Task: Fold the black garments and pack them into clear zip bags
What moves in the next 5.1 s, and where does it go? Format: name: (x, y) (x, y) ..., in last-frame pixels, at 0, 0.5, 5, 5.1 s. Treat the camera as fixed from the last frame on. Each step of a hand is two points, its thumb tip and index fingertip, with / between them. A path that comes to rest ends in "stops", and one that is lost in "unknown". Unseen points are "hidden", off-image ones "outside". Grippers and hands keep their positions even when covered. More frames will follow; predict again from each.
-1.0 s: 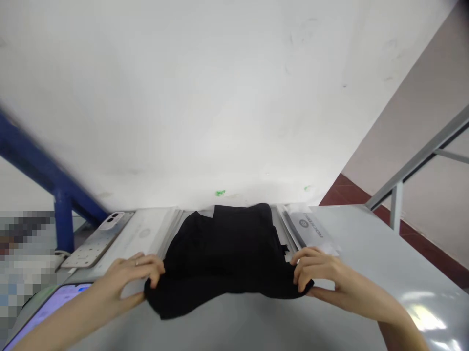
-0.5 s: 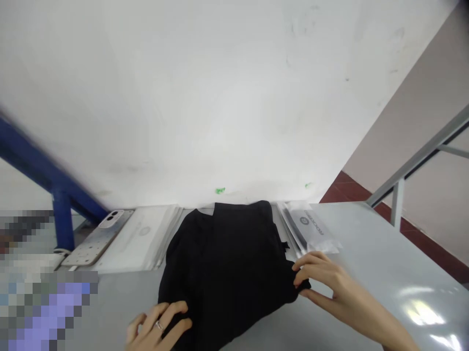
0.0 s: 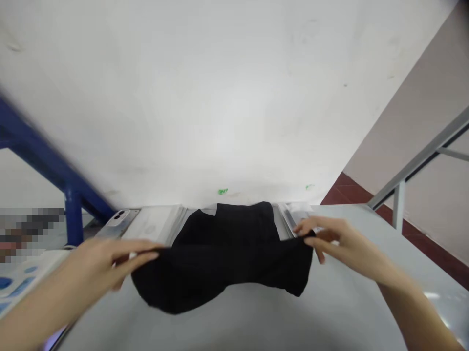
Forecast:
black fabric garment: (226, 266) (239, 182) (232, 253) (232, 253)
right hand: (305, 239)/(302, 240) (302, 174)/(301, 175) unknown

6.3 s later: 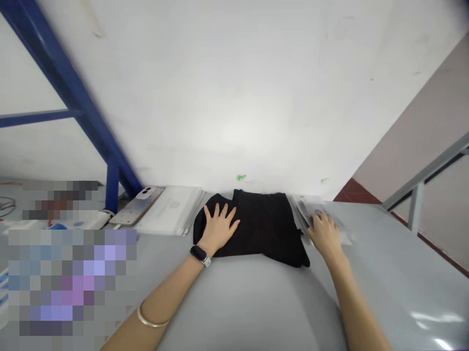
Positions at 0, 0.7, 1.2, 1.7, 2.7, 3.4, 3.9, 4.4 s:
clear zip bag with logo: (322, 218) (251, 210) (252, 204) (241, 203) (264, 201) (265, 203) (262, 208) (255, 207)
left hand: (237, 220)/(235, 208) (243, 226)/(245, 206) (235, 220)/(246, 212) (256, 235)/(261, 231) (233, 216)/(237, 214) (236, 219)/(239, 218) (248, 233)/(252, 235) (226, 219)/(251, 211)
right hand: (313, 226)/(312, 218) (276, 230)/(260, 220) (283, 226)/(276, 227) (267, 234)/(261, 238) (298, 219)/(293, 219) (283, 230)/(275, 225) (275, 226)/(264, 217) (281, 225)/(270, 224)

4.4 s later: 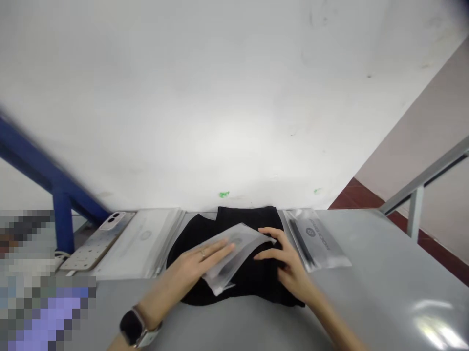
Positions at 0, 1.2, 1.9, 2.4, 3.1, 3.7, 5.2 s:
black fabric garment: (240, 273) (240, 273) (240, 273) (238, 261) (245, 194) (239, 271) (239, 271)
left hand: (204, 259)/(233, 248) (206, 265)/(219, 240) (244, 252)/(254, 251) (185, 246)/(189, 236) (181, 187)/(179, 186) (178, 277)/(188, 271) (221, 251)/(227, 232)
right hand: (271, 260)/(257, 262) (272, 252)/(243, 235) (289, 237)/(278, 228) (291, 236)/(286, 237) (316, 173)/(310, 174) (297, 274)/(287, 265) (319, 253)/(308, 239)

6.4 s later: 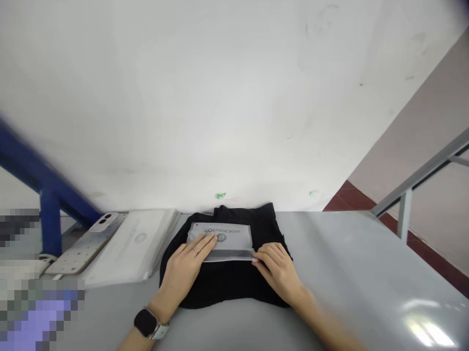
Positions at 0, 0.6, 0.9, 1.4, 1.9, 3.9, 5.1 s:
black fabric garment: (227, 275) (227, 275) (227, 275) (227, 275) (227, 275) (227, 275) (237, 262)
clear zip bag with logo: (221, 241) (212, 250) (226, 243) (243, 237) (243, 240) (133, 243) (133, 243)
left hand: (193, 254)/(218, 239) (242, 281)/(245, 282) (221, 260)/(226, 262) (203, 245)/(207, 249) (205, 250)/(210, 251) (101, 274)/(135, 249) (190, 257)/(198, 240)
right hand: (258, 259)/(253, 261) (247, 282)/(251, 292) (267, 260)/(264, 269) (284, 249)/(283, 252) (268, 262)/(258, 266) (270, 246)/(239, 244) (281, 230)/(275, 233)

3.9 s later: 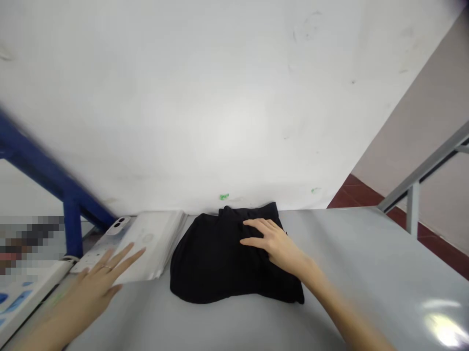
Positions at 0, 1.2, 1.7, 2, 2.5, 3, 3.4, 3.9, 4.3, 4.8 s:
black fabric garment: (234, 259) (240, 259) (241, 255) (238, 193) (237, 258) (238, 263) stops
left hand: (118, 272)/(147, 249) (197, 255)/(204, 239) (189, 248)/(187, 251) (177, 176)/(180, 183) (177, 281)/(176, 281) (219, 244)/(221, 227) (223, 244)/(220, 226) (225, 246)/(222, 227) unknown
right hand: (273, 243)/(243, 242) (284, 228)/(279, 231) (298, 231)/(296, 236) (298, 164)/(297, 166) (298, 280)/(295, 281) (253, 241)/(250, 221) (247, 237)/(247, 221) (248, 239)/(248, 222) (255, 241)/(253, 224) (255, 240)/(254, 223)

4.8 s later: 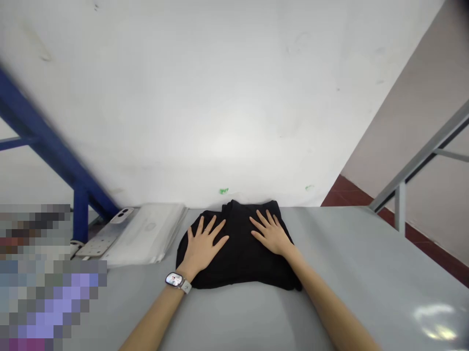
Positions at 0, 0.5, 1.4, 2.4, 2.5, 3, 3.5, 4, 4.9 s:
left hand: (226, 237)/(225, 220) (227, 236)/(224, 218) (224, 241)/(214, 222) (210, 283)/(226, 261) (202, 277)/(222, 260) (189, 254)/(196, 250) (177, 244)/(180, 241) (191, 219)/(189, 225) (214, 236)/(216, 222)

